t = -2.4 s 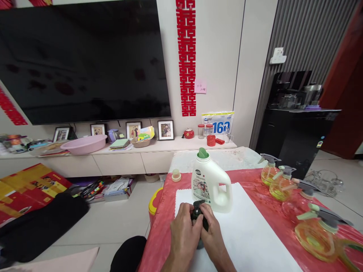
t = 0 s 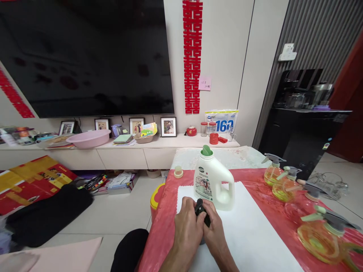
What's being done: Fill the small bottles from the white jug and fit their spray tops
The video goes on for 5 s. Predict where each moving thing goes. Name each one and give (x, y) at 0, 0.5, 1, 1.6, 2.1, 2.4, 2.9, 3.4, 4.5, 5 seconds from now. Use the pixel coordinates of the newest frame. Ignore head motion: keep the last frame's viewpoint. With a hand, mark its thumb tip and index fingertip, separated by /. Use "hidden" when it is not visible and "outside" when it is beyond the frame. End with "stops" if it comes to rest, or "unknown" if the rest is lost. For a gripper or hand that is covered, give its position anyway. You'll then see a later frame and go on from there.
dark green round bottle: (205, 226) (202, 230) (202, 229) (197, 227) (201, 225) (231, 220) (283, 207) (275, 209) stops
black pump top: (199, 206) (198, 207) (198, 207) (199, 205) (207, 205) (243, 197) (289, 184) (282, 191) stops
left hand: (198, 212)/(197, 209) (200, 212)/(196, 207) (200, 214)/(196, 208) (189, 253)/(187, 227) (190, 250)/(188, 228) (190, 250)/(189, 228) (191, 250)/(190, 229) (191, 251)/(191, 230) (193, 252)/(192, 234) (191, 250)/(190, 229)
right hand: (201, 213)/(197, 204) (198, 216)/(198, 207) (200, 217)/(200, 208) (195, 217)/(198, 202) (205, 207)/(205, 205) (240, 198)/(240, 196) (282, 186)/(292, 185) (281, 193)/(289, 189) (204, 264)/(200, 258) (210, 255)/(206, 248)

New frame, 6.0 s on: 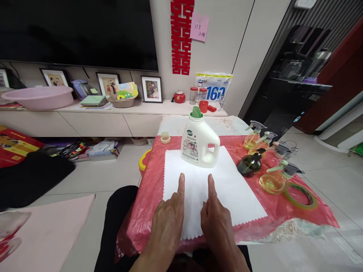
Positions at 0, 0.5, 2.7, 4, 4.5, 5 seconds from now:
white jug with green spout: (199, 141) (199, 141) (199, 141) (205, 153) stops
left hand: (170, 206)/(179, 176) (181, 222)/(182, 179) (177, 211)/(181, 179) (179, 191)/(180, 182) stops
right hand: (210, 204)/(211, 178) (211, 205)/(212, 179) (209, 206)/(204, 179) (219, 150)/(220, 151) (244, 177)/(253, 171) unknown

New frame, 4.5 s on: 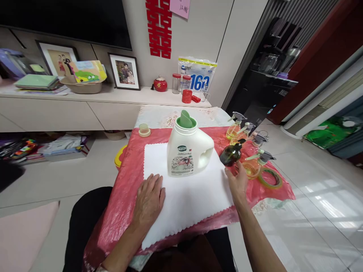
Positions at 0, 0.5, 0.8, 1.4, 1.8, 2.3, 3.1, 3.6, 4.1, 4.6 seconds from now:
dark green round bottle: (230, 156) (230, 153) (230, 152) (227, 150) (223, 168) (188, 198) (179, 206) (174, 211) (170, 214) (188, 187)
black pump top: (240, 143) (239, 141) (238, 140) (238, 135) (239, 152) (197, 178) (180, 193) (160, 201) (148, 211) (118, 159)
left hand: (161, 187)/(161, 178) (161, 187)/(161, 178) (161, 187)/(161, 178) (161, 187)/(162, 178) (161, 187)/(162, 178) (161, 191)/(166, 185) (191, 201)/(184, 187) (184, 203)/(188, 190) (179, 206)/(186, 192) (134, 162)/(137, 158)

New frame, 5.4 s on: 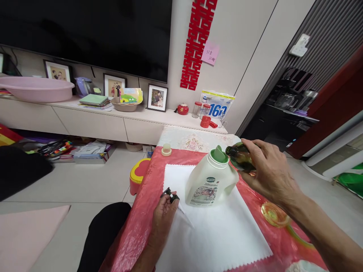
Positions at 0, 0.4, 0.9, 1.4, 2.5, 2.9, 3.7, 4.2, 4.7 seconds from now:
dark green round bottle: (243, 157) (240, 154) (240, 152) (240, 152) (241, 150) (240, 149) (241, 146) (244, 140) (244, 137)
right hand: (242, 164)/(243, 142) (245, 161)/(239, 140) (249, 161)/(237, 140) (251, 161)/(237, 141) (252, 158)/(235, 142) (252, 156)/(235, 142) (253, 151)/(230, 142) (251, 145)/(229, 140) (250, 144)/(229, 141)

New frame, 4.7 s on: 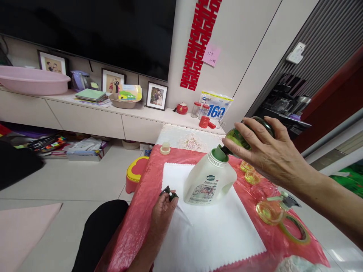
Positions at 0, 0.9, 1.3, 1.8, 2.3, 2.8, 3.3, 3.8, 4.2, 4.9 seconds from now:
dark green round bottle: (245, 138) (268, 188) (223, 231) (206, 239) (195, 247) (195, 248) (194, 252) (194, 253) stops
black pump top: (171, 194) (169, 191) (166, 193) (161, 208) (173, 221) (176, 227) stops
left hand: (178, 197)/(174, 194) (174, 194)/(169, 191) (170, 194)/(164, 193) (167, 211)/(159, 204) (181, 231)/(173, 214) (186, 238)/(181, 220) (185, 240)/(181, 220) (186, 241)/(181, 223) (189, 242)/(183, 225) (187, 243)/(184, 225)
right hand: (250, 144)/(230, 141) (255, 198)/(265, 165) (222, 240)/(222, 209) (205, 256)/(206, 217) (193, 264)/(199, 219) (190, 269)/(198, 221) outside/(198, 223) outside/(198, 224) outside/(197, 224) outside/(196, 225)

